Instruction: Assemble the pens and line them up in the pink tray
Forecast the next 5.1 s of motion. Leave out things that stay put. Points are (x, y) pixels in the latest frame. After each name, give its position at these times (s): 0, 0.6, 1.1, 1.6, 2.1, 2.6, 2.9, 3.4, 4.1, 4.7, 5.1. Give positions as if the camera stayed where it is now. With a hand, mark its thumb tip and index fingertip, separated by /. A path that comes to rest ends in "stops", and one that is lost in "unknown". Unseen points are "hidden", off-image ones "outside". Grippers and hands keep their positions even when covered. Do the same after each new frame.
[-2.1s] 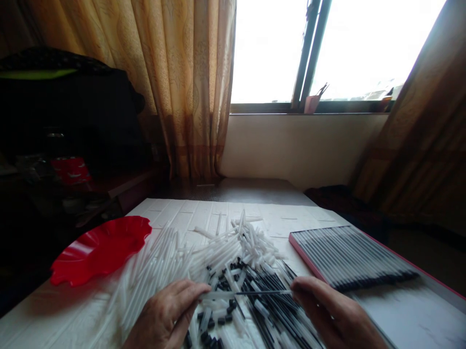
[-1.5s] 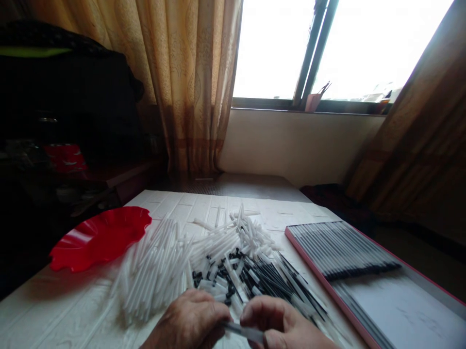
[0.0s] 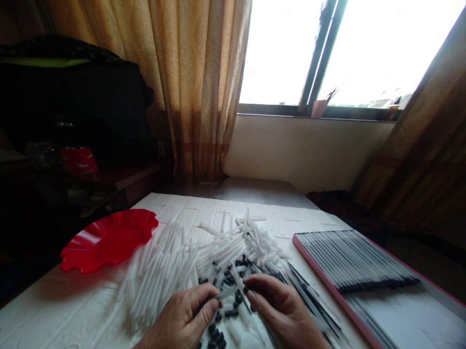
translucent pen barrel: (221, 296) (224, 301) (225, 308) (229, 316) (226, 306) (230, 317) (226, 306) (229, 316) (226, 306) (227, 311) (226, 307)
black pen end plug: (245, 289) (243, 293) (240, 301) (241, 300) (242, 300) (242, 300) stops
left hand: (218, 299)/(221, 315) (220, 305)/(224, 320) (220, 313)/(227, 321) (223, 319)/(227, 326) (220, 310)/(227, 318) (223, 322)/(227, 331) (219, 312)/(225, 320) (223, 321)/(227, 329) (219, 312)/(226, 319) stops
right hand: (244, 294)/(238, 290) (243, 298)/(237, 293) (243, 302)/(234, 304) (244, 304)/(253, 334) (249, 303)/(241, 304) (244, 303)/(257, 336) (247, 304)/(242, 303) (246, 305)/(257, 331) (250, 304)/(244, 308) (245, 305)/(242, 306) (247, 306)/(242, 311)

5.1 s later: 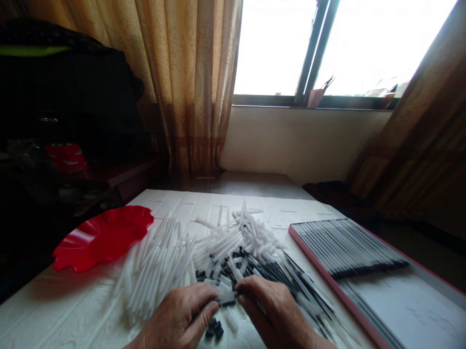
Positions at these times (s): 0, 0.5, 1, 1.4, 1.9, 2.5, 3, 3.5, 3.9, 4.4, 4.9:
translucent pen barrel: (222, 298) (219, 295) (216, 274) (190, 275) (219, 298) (219, 305) (220, 302) (224, 316) (223, 316) (224, 312) (228, 285)
black pen end plug: (237, 294) (244, 289) (252, 280) (209, 315) hidden hidden hidden hidden hidden hidden hidden
clear pen cap: hidden hidden hidden hidden hidden (244, 284) (242, 286) (238, 313) (236, 312) (236, 308) (256, 263)
left hand: (217, 304)/(223, 310) (214, 301)/(222, 299) (194, 270)/(200, 267) (189, 260)/(196, 265) (221, 305)/(231, 309) (222, 315)/(239, 313) (219, 310)/(237, 307) (220, 324)/(226, 333) (221, 323)/(224, 335) (222, 320)/(227, 329) (217, 304)/(224, 303)
right hand: (242, 296)/(238, 301) (247, 283)/(249, 301) (251, 272)/(256, 303) (243, 288)/(245, 304) (251, 298)/(246, 303) (243, 272)/(242, 277) (241, 280)/(241, 280) (240, 322)/(243, 344) (237, 321)/(237, 337) (230, 315)/(236, 331) (249, 267)/(244, 277)

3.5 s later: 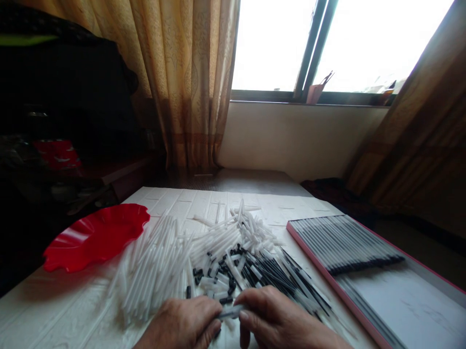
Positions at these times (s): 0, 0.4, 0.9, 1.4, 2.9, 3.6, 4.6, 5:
translucent pen barrel: (221, 314) (220, 314) (221, 310) (226, 283) (375, 310) hidden hidden hidden
clear pen cap: (236, 311) (234, 310) (234, 306) (254, 261) (357, 285) hidden hidden hidden
black ink refill: hidden hidden hidden hidden hidden hidden (281, 269) (290, 280)
left hand: (218, 322)/(224, 331) (218, 321)/(221, 333) (220, 318)/(225, 327) (214, 303)/(221, 301) (212, 299)/(215, 284) (204, 284)/(208, 275) (177, 248)/(180, 244) (172, 241)/(177, 239)
right hand: (237, 320)/(241, 342) (234, 318)/(235, 335) (227, 313)/(233, 329) (247, 266)/(242, 274) (369, 292)/(347, 278) (302, 282)/(300, 292) (286, 278)/(272, 268) (289, 285)/(275, 271)

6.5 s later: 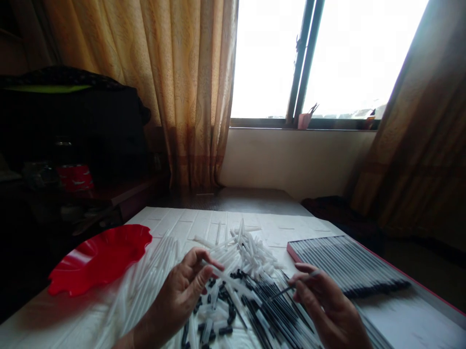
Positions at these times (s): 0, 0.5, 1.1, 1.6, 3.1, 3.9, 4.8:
black ink refill: (286, 290) (291, 299) (287, 300) (261, 313) hidden hidden hidden
translucent pen barrel: (226, 278) (253, 324) (254, 330) (253, 322) (217, 285) (205, 269) (230, 294)
left hand: (212, 268)/(214, 271) (254, 333)/(260, 322) (255, 339)/(263, 327) (251, 329)/(261, 329) (232, 281)/(230, 278) (216, 266)/(218, 261) (240, 296)/(239, 302)
right hand: (298, 285)/(294, 275) (307, 280)/(309, 257) (304, 284)/(306, 260) (272, 318)/(257, 302) (268, 311)/(256, 306) outside (248, 291)/(244, 291)

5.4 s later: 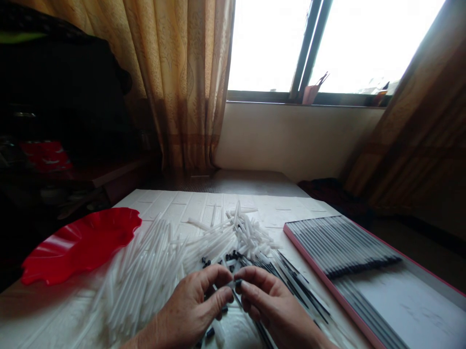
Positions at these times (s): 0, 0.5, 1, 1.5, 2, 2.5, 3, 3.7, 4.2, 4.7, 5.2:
translucent pen barrel: (229, 285) (228, 285) (229, 287) (232, 298) (229, 289) (234, 299) (231, 293) (234, 301) (232, 292) (231, 289) (228, 281)
black pen end plug: (238, 284) (236, 284) (236, 286) (236, 287) (235, 288) (236, 290) (237, 292) (237, 292) (237, 291) (250, 284) (254, 275)
left hand: (235, 288)/(234, 293) (230, 290)/(238, 287) (230, 292)/(232, 298) (232, 305)/(235, 309) (229, 295)/(231, 298) (230, 307)/(231, 312) (229, 300)/(230, 303) (230, 308)/(230, 314) (229, 299)/(230, 304) (228, 292)/(223, 312) (224, 284)/(218, 302)
right hand: (239, 283)/(233, 280) (237, 287)/(231, 286) (240, 288)/(232, 288) (240, 288)/(248, 314) (242, 292)/(233, 291) (240, 291)/(250, 320) (241, 294)/(236, 300) (240, 291)/(245, 314) (242, 296)/(237, 302) (252, 279)/(259, 306) (255, 269)/(255, 288)

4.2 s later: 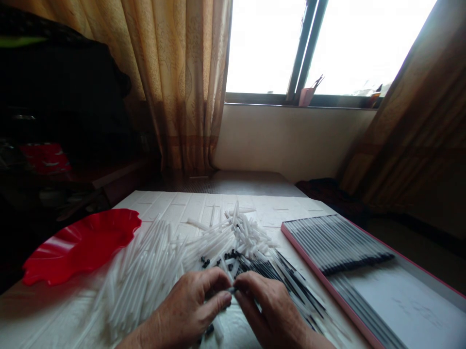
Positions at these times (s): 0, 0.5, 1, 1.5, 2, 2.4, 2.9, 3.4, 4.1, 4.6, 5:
translucent pen barrel: (231, 289) (229, 286) (227, 278) (226, 276) (227, 279) (227, 278) (216, 265) (197, 266) (206, 261) stops
black pen end plug: (236, 288) (248, 280) (252, 272) (251, 269) hidden hidden hidden (186, 308) hidden hidden hidden
left hand: (228, 296)/(229, 300) (227, 289)/(222, 308) (223, 281)/(217, 298) (222, 279)/(218, 296) (224, 283)/(221, 297) (224, 283)/(224, 291) (211, 253)/(215, 257) (209, 244)/(209, 254) (219, 255)/(214, 269) stops
right hand: (241, 292)/(236, 298) (249, 275)/(257, 302) (252, 266)/(253, 285) (252, 267)/(246, 272) (253, 266)/(265, 293) (253, 266)/(264, 294) (240, 284)/(235, 289) (233, 305)/(233, 308) (237, 296)/(236, 300) (261, 295)/(255, 301) (259, 296)/(252, 300)

